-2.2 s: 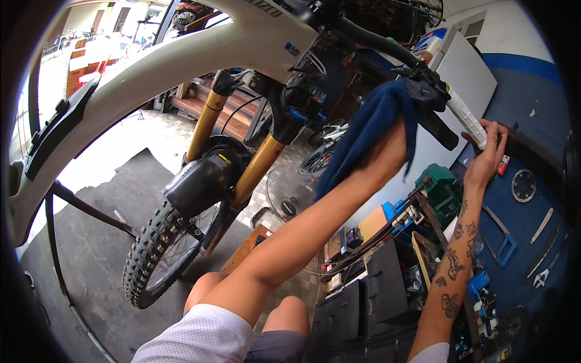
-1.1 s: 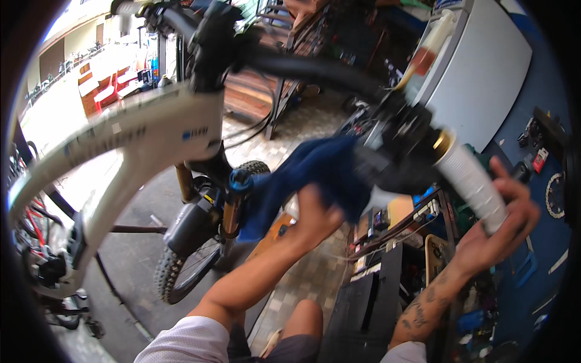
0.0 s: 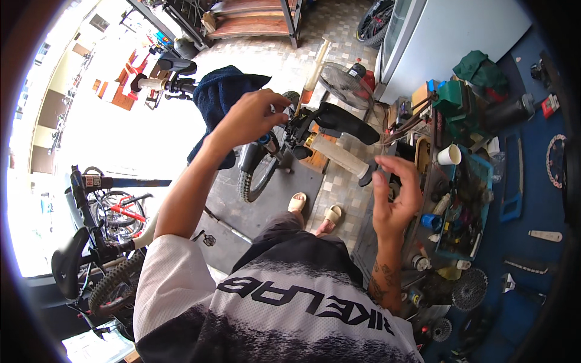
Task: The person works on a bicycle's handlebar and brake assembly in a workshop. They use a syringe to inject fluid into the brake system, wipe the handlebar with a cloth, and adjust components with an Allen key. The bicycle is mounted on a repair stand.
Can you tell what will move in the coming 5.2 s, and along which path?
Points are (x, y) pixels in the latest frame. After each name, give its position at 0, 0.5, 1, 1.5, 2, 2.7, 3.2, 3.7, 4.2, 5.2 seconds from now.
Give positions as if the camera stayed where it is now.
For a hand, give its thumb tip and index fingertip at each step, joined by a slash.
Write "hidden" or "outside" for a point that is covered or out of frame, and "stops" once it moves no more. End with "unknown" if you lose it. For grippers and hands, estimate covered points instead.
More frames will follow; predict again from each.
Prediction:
plastic bleed syringe: (316, 68) (313, 67) (305, 70) (305, 73) (326, 75) (336, 85) (326, 75) (329, 85) (340, 80) (335, 86)
left hand: (282, 115)/(285, 106) (287, 112)/(291, 106) (286, 115)/(290, 112) (242, 112)/(230, 90) (285, 96)/(285, 91) (303, 119)/(309, 111) (303, 126)/(310, 122) stops
right hand: (373, 171)/(382, 158) (290, 96)/(317, 82) (291, 103)/(302, 99) (294, 107)/(306, 95) (303, 107)/(316, 95) (309, 110)/(326, 99) (309, 106)/(324, 89) (306, 106)/(328, 87) (314, 102)/(336, 88) (319, 102)/(336, 92)

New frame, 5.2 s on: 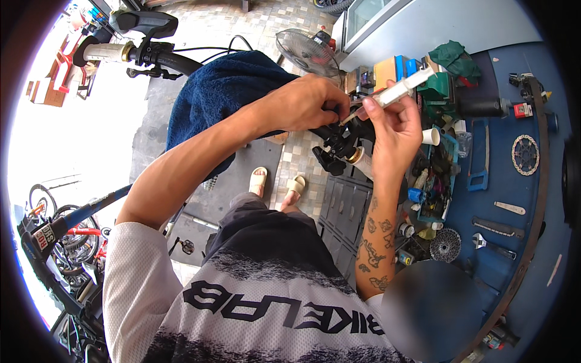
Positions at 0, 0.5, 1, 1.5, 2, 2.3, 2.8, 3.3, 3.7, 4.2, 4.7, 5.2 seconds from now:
plastic bleed syringe: (398, 91) (391, 79) (392, 79) (424, 85) (459, 247) (406, 296) (395, 296) (393, 292) stops
small metal Allen key: hidden hidden hidden hidden hidden hidden hidden hidden (375, 273) (376, 252) (374, 257) (399, 257)
left hand: (332, 120)/(338, 115) (333, 121)/(338, 118) (335, 121)/(338, 114) (335, 120)/(339, 114) (311, 101)/(314, 101) (298, 87)/(298, 88) (283, 47)/(289, 44) (391, 236)/(393, 224) (379, 277)/(375, 275) (376, 257)/(373, 253) (376, 259)/(372, 257) (404, 259)/(403, 253)
right hand: (369, 101)/(383, 90) (359, 93)/(377, 78) (362, 96)/(379, 79) (393, 94)/(400, 83) (444, 244)/(444, 241) (396, 291)/(394, 295) (385, 292)/(382, 296) (370, 278)/(364, 281) (363, 280)/(366, 279) (365, 291)/(368, 289) (373, 288)/(377, 285) (395, 266)/(401, 262)

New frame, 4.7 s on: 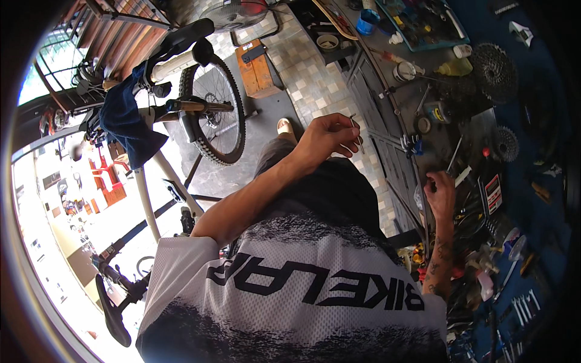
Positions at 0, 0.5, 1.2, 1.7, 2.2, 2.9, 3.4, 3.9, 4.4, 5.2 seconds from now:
small metal Allen key: (356, 130) (342, 102) (116, 78) (132, 59) (140, 55) (140, 55) (139, 61) (149, 60) stops
left hand: (356, 131)/(355, 132) (330, 97)/(331, 91) (120, 84)/(118, 81) (133, 66)/(136, 62) (140, 65)/(143, 59) (144, 66)/(145, 59) (141, 69)/(140, 60) (150, 78)/(151, 68) (153, 72)/(154, 67) (149, 76)/(150, 71)
right hand: (429, 182)/(431, 175) (364, 121)/(372, 111) (150, 83)/(146, 75) (155, 67)/(148, 66) (165, 66)/(158, 63) (131, 52)/(132, 49) (133, 48)/(142, 60) (144, 41)/(150, 54) (142, 43)/(150, 52) (140, 50)/(148, 55)

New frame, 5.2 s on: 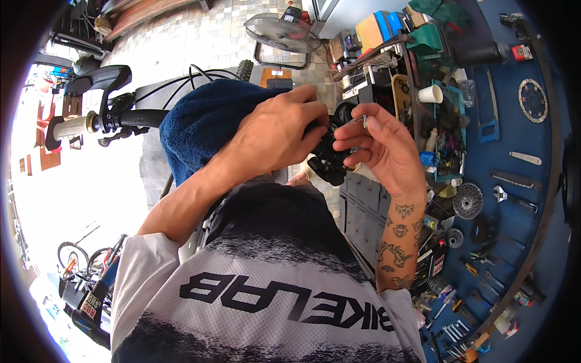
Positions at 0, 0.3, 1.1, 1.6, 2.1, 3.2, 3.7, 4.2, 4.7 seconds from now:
dark blue cloth: (207, 123) (207, 123) (207, 123) (207, 123) (207, 123) (207, 123) (207, 123) (207, 123) (200, 154)
small metal Allen key: (352, 123) (345, 129) (343, 153) (352, 154) (354, 144) (383, 87) (416, 216) hidden hidden
left hand: (317, 129)/(319, 121) (323, 128)/(323, 120) (309, 171)/(327, 152) (307, 179)/(326, 154) (308, 177)/(325, 151) (288, 168)/(310, 140) (277, 144)/(287, 119) (293, 115)/(275, 95) (273, 84)/(252, 78)
right hand: (374, 117)/(352, 113) (365, 111)/(355, 118) (358, 124)/(351, 153) (372, 124)/(359, 154) (356, 139)/(353, 118) (354, 117)/(359, 111) (425, 214)/(421, 215) (410, 253)/(407, 253) (422, 249)/(424, 248)

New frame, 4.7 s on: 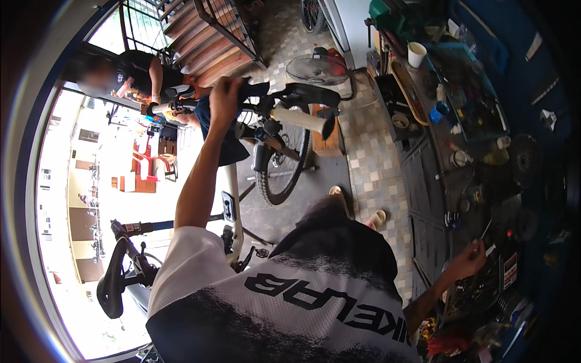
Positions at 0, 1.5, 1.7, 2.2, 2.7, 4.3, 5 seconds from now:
dark blue cloth: (221, 132) (273, 121) (270, 122) (282, 140) (298, 97) (267, 93) (263, 90)
left hand: (237, 81)/(233, 83) (257, 133)/(265, 120) (255, 128)/(266, 115) (272, 139)/(277, 135) (298, 143)/(300, 141) (277, 175)/(279, 171) (276, 178)/(278, 174)
right hand: (476, 240)/(480, 239) (286, 142)/(255, 111) (287, 143)/(255, 110) (289, 75)/(285, 71) (289, 88)/(288, 86) (269, 102)/(269, 101) (264, 102)/(262, 100)

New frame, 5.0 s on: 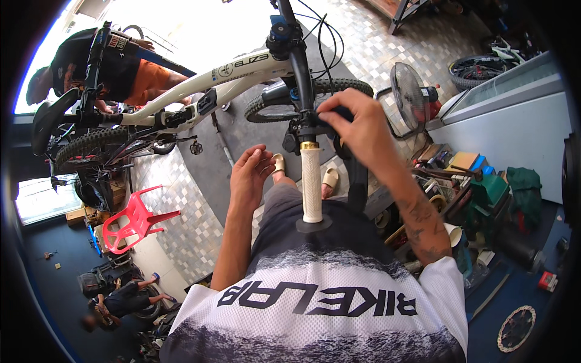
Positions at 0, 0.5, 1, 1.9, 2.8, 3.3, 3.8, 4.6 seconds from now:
dark blue cloth: (341, 114) (405, 149) (288, 182) (245, 279) (234, 348) (234, 348) hidden hidden
black bicycle handlebar with cream grips: (294, 41) (294, 41) (294, 41) (294, 41) (294, 41) (294, 41) (290, 33) (310, 49)
left hand: (256, 151)/(263, 147) (270, 138)/(281, 139) (299, 165)/(309, 183) (253, 274)/(259, 270) (206, 322)/(235, 317) (178, 223)/(212, 211) outside outside
right hand: (328, 112)/(330, 106) (448, 127)/(444, 126) (293, 181)/(303, 175) (252, 295)/(257, 278) (215, 322)/(237, 312) (181, 272)/(196, 244) (296, 140)/(341, 145) (337, 110)/(383, 112)

